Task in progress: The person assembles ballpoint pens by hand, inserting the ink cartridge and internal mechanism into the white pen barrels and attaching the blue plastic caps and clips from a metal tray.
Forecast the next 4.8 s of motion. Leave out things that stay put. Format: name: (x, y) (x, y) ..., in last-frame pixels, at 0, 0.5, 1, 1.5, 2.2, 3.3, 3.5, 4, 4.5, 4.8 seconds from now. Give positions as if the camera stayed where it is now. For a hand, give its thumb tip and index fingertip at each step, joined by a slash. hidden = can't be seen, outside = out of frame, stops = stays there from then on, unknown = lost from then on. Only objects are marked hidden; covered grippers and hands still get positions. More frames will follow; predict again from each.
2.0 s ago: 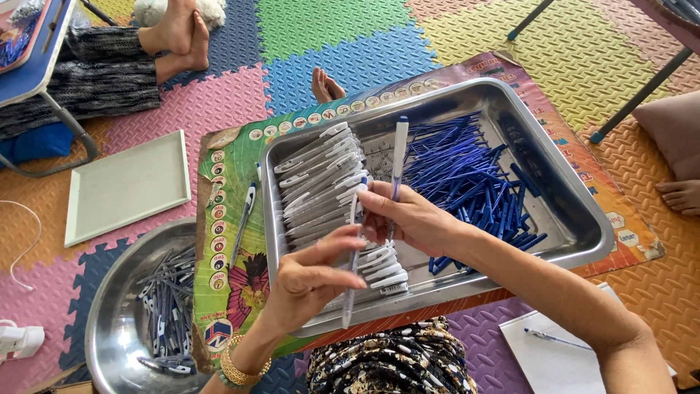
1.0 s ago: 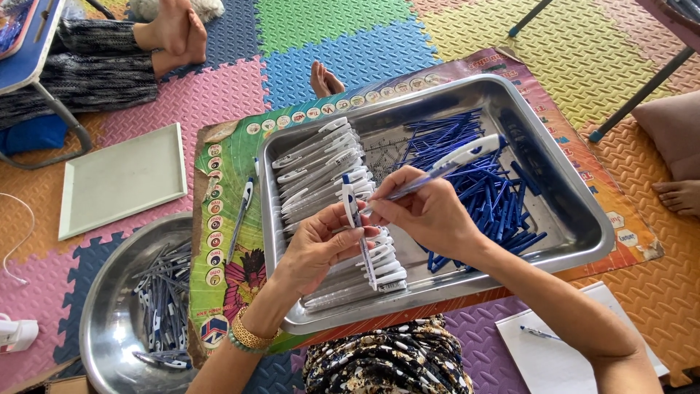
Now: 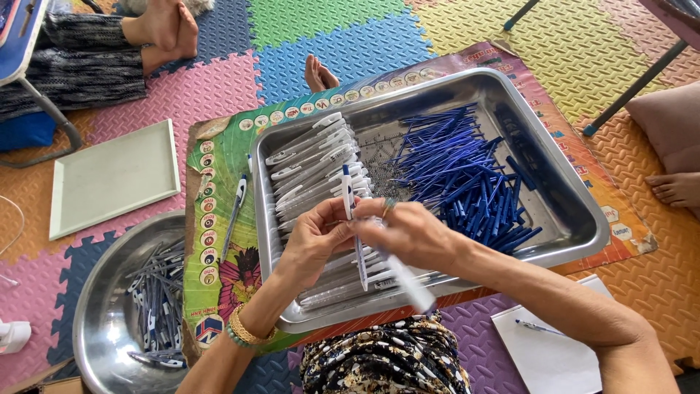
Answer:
white and blue ballpoint pen: (398, 267) (399, 134) (488, 170) (427, 140) (462, 129) (468, 128) (501, 99) (529, 127) (442, 173) (438, 186)
white ballpoint pen: (354, 228) (380, 245) (369, 251) (370, 157) (323, 147) (331, 181) hidden hidden hidden hidden
white ballpoint pen: (234, 217) (234, 217) (234, 217) (234, 217) (234, 217) (234, 217) (235, 214) (236, 208) (346, 212) (351, 212)
left hand: (361, 221)/(361, 200) (386, 243)/(391, 198) (383, 246)/(392, 190) (390, 172)/(398, 168) (337, 162)/(347, 161) (376, 179)/(376, 172) (291, 163)/(292, 148) (238, 207)/(233, 195) (355, 212)/(352, 191) (361, 217)/(355, 189)
right hand: (368, 236)/(366, 235) (388, 170)/(387, 183) (492, 182)/(506, 197) (420, 158)/(408, 174) (457, 148)/(462, 152) (472, 143)/(483, 148) (485, 118)/(486, 136) (469, 142)/(463, 156) (362, 199)/(364, 187) (361, 203)/(366, 192)

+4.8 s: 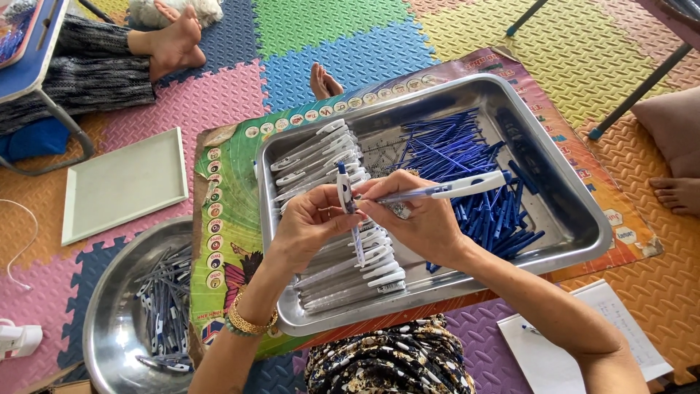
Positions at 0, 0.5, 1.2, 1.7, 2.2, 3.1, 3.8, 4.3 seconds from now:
white and blue ballpoint pen: (435, 190) (434, 187) (450, 149) (396, 149) (399, 189) (482, 173) (441, 152) (451, 148)
white ballpoint pen: (351, 216) (355, 217) (357, 226) (370, 237) (368, 246) (340, 225) (351, 155) (315, 163)
left hand: (361, 221)/(356, 193) (370, 222)/(356, 198) (374, 225)/(371, 205) (379, 236)/(380, 190) (378, 246)/(389, 202) (355, 233)/(364, 205) (365, 164)/(373, 170) (313, 173)/(325, 166)
right hand: (360, 207)/(365, 196) (365, 203)/(369, 197) (395, 169)/(395, 179) (392, 168)/(399, 183) (400, 191)/(409, 198) (488, 189)/(515, 203) (423, 168)/(420, 177) (442, 162)/(441, 162)

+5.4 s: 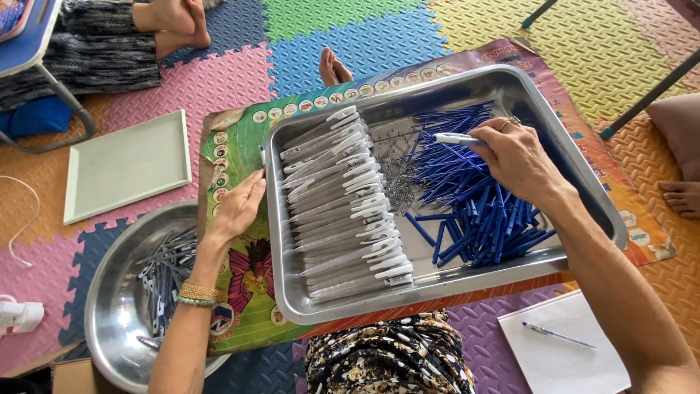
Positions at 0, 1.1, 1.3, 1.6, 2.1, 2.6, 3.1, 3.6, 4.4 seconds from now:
white and blue ballpoint pen: (468, 140) (458, 155) (437, 159) (433, 164) (437, 161) (410, 231) (423, 130) (484, 76) (461, 130)
white ballpoint pen: (264, 181) (290, 187) (338, 189) (351, 190) (357, 191) (359, 198) (372, 214) (374, 223) (387, 147)
left hand: (260, 183)/(265, 173) (293, 188)/(297, 175) (348, 192)/(347, 169) (364, 196)/(360, 166) (371, 195)/(367, 169) (373, 195)/(371, 174) (384, 216)/(393, 191) (383, 227)/(391, 185) (414, 161)/(418, 165)
right hand: (473, 148)/(470, 141) (407, 173)/(408, 174) (377, 183)/(380, 171) (374, 178)/(381, 169) (378, 170)/(386, 168) (388, 232)/(371, 205) (404, 157)/(394, 154) (455, 93)/(449, 124) (437, 138)/(417, 160)

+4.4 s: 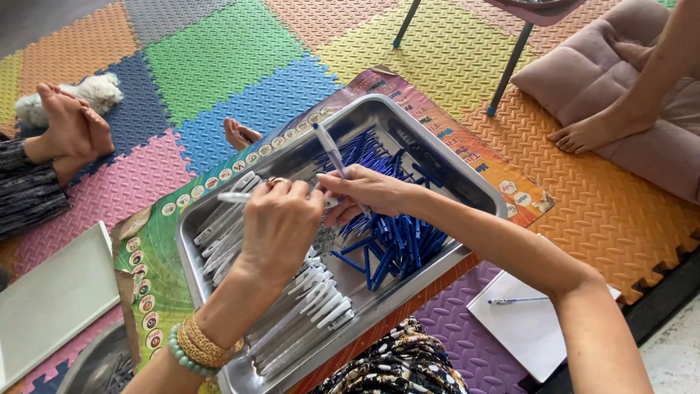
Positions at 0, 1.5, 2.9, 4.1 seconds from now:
white and blue ballpoint pen: (338, 162) (356, 164) (401, 153) hidden
left hand: (308, 203)/(313, 205) (256, 233)/(245, 209) outside outside
right hand: (319, 176)/(313, 199) (354, 173)/(353, 169) (382, 158)/(381, 155) (390, 135)/(392, 135)

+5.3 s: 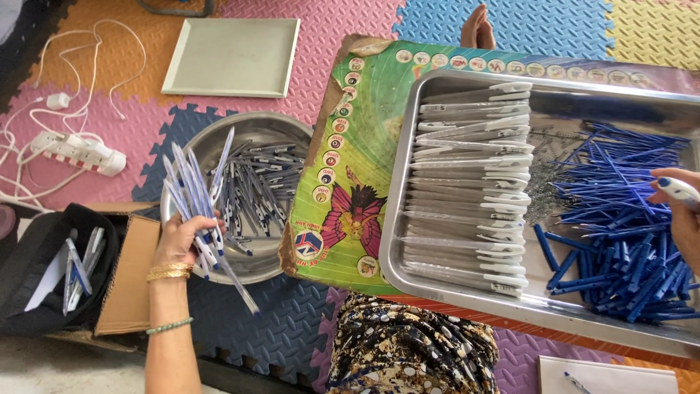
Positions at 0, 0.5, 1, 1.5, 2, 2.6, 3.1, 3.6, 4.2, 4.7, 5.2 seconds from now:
white and blue ballpoint pen: (682, 194) (662, 198) (659, 198) (660, 202) (659, 201) (640, 161) outside outside (679, 202) outside outside
bunch of ballpoint pens: (197, 208) (348, 153) (362, 165) (376, 159) stops
white ballpoint pen: (233, 279) (333, 314) (333, 314) (332, 308) (328, 315) (542, 227) (568, 203) (551, 190) (545, 193) (539, 195) (543, 208)
left hand: (216, 222)/(211, 208) (352, 174)/(340, 173) (345, 171)/(333, 145) (322, 306)/(325, 308) (324, 329)/(320, 327) (546, 211)/(575, 211) (579, 206)/(585, 180) (558, 196)/(565, 161) (556, 201)/(555, 168) (548, 201)/(554, 176) (546, 210)/(570, 186)
right hand: (664, 181)/(656, 168) (660, 198)/(643, 172) (653, 199)/(639, 172) (653, 206)/(641, 177) (660, 206)/(645, 177) (600, 177)/(555, 160) (642, 144)/(614, 130) (594, 184)/(606, 174) (569, 185)/(581, 179) (653, 162)/(637, 165) outside/(686, 159)

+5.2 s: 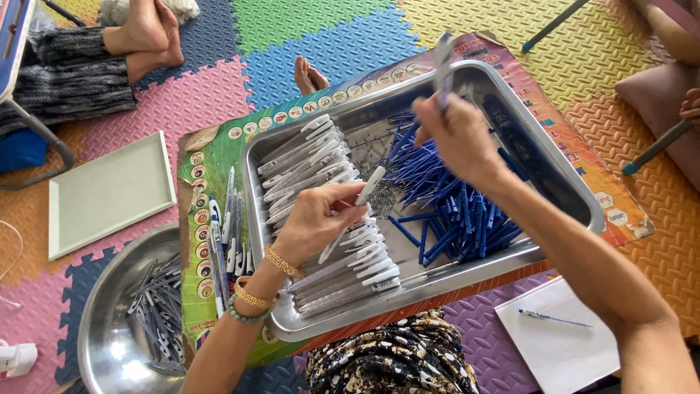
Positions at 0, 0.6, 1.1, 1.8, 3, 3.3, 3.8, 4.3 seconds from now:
white and blue ballpoint pen: (443, 82) (457, 110) (385, 182) (368, 192) (395, 170) (423, 189) (460, 170) (389, 190)
white ballpoint pen: (352, 214) (326, 158) (306, 154) (315, 226) hidden hidden hidden hidden
white ballpoint pen: (217, 250) (217, 250) (217, 250) (217, 250) (215, 248) (209, 265) (197, 258) (305, 224)
left hand: (363, 212)/(369, 184) (341, 169)/(349, 169) (314, 159)/(328, 157) (323, 232)/(327, 216) (221, 240)/(207, 227) (213, 243)/(210, 236) (197, 236)/(198, 209) (302, 202)/(304, 173)
right hand: (421, 110)/(420, 130) (457, 120)/(459, 121) (374, 164)/(372, 165) (374, 175)/(369, 170) (408, 160)/(398, 159) (446, 174)/(428, 176) (403, 158)/(402, 164) (330, 204)/(325, 194)

